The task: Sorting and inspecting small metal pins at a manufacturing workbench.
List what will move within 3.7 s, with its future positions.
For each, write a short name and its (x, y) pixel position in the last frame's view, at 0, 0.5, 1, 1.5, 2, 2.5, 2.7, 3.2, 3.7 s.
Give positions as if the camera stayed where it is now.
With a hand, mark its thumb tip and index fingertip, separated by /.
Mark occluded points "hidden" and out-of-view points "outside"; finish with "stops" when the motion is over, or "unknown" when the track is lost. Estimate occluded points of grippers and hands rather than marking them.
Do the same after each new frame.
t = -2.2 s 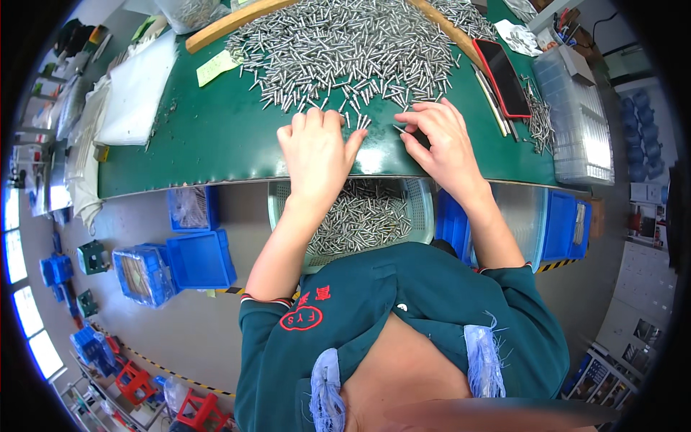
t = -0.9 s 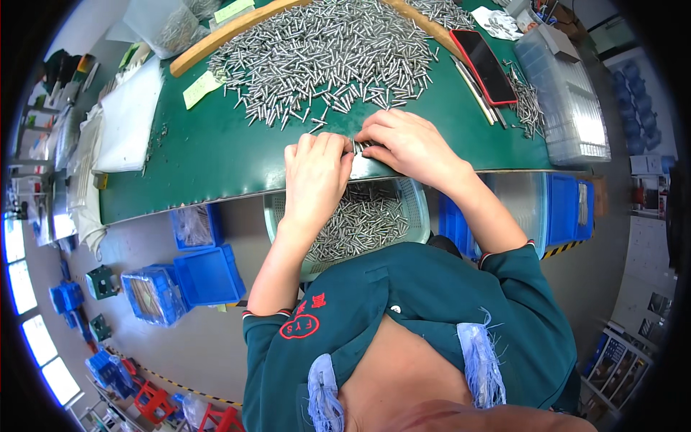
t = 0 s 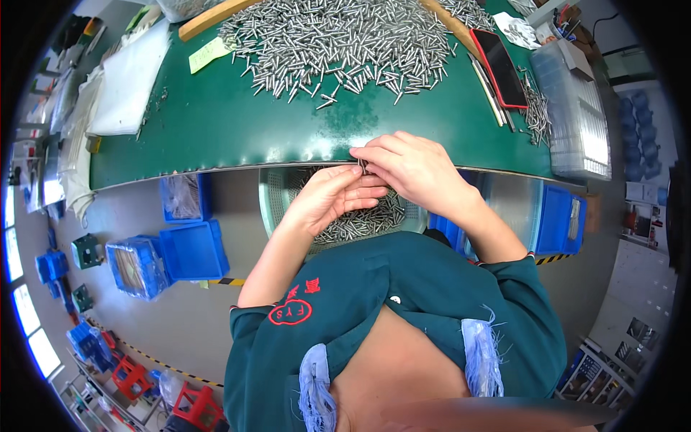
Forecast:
small bunch of metal pins: (363, 166) (367, 166) (366, 166) (375, 176) hidden hidden hidden hidden hidden
left hand: (355, 164)/(372, 171) (361, 171)/(375, 171) (359, 171)/(372, 167) (352, 184)/(364, 176) (315, 150)/(322, 137) (345, 117)/(340, 100) (345, 129)/(340, 115) (348, 134)/(347, 123) (328, 112)/(322, 105)
right hand: (374, 173)/(359, 156) (378, 171)/(360, 136) (376, 171)/(360, 141) (376, 164)/(362, 162) (368, 180)/(360, 178) (377, 134)/(373, 116) (370, 129)/(365, 110) (359, 142)/(359, 123) (371, 133)/(366, 121)

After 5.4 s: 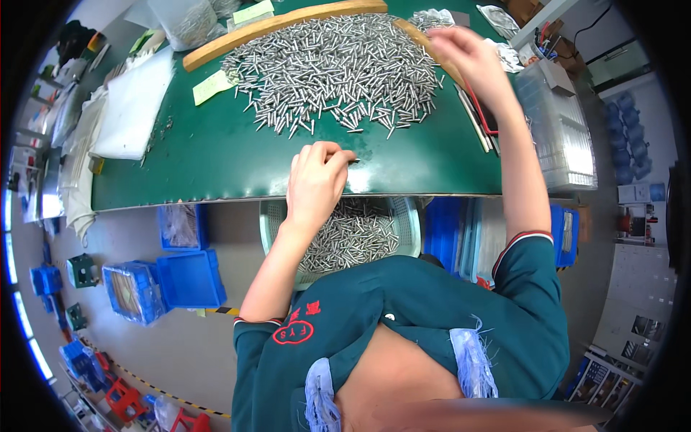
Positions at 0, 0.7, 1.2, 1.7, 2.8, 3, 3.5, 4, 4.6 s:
small bunch of metal pins: hidden (353, 127) (354, 144) (356, 143) (357, 167) (358, 165) (364, 163) (358, 165) (369, 169)
left hand: (343, 164)/(348, 156) (340, 132)/(343, 119) (341, 162)/(339, 148) (336, 150)/(332, 143) (346, 176)/(340, 170) (347, 176)/(342, 168) (340, 184)/(341, 176) (344, 180)/(345, 172) (371, 174)/(367, 157)
right hand: (436, 46)/(431, 37) (379, 169)/(380, 162) (361, 162)/(362, 144) (363, 157)/(364, 145) (368, 178)/(365, 160) (370, 175)/(368, 156) (361, 178)/(361, 155) (370, 169)/(376, 164) (384, 146)/(383, 143)

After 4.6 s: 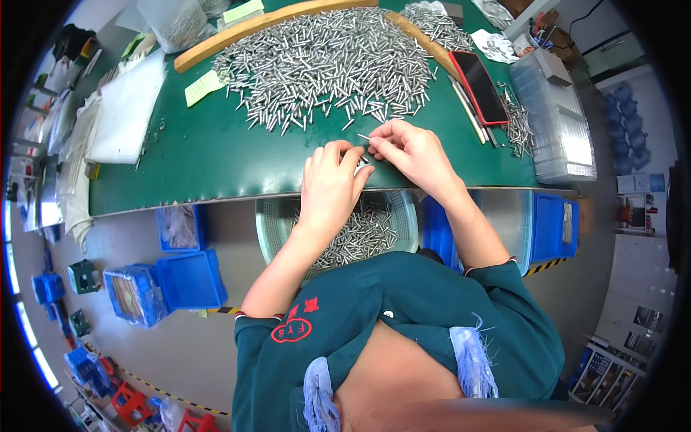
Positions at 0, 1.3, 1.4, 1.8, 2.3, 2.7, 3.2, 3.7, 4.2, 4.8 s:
small bunch of metal pins: (362, 164) (351, 167) (351, 165) (353, 164) (361, 150) (362, 151) (365, 154) (362, 157) (376, 148) (374, 153)
left hand: (364, 169)/(359, 152) (340, 176)/(338, 164) (339, 175)/(338, 163) (331, 169)/(334, 158) (329, 157)/(328, 150) (348, 153)/(349, 144) (344, 152)/(341, 148) (302, 132)/(305, 122) (327, 130)/(331, 119) (339, 134)/(336, 130)
right hand: (375, 140)/(375, 137) (354, 178)/(356, 159) (353, 178)/(355, 158) (346, 172)/(352, 155) (361, 164)/(367, 146) (363, 159)/(369, 149) (361, 159)/(367, 152) (362, 160)/(365, 156) (374, 151)/(380, 147) (364, 155)/(367, 144)

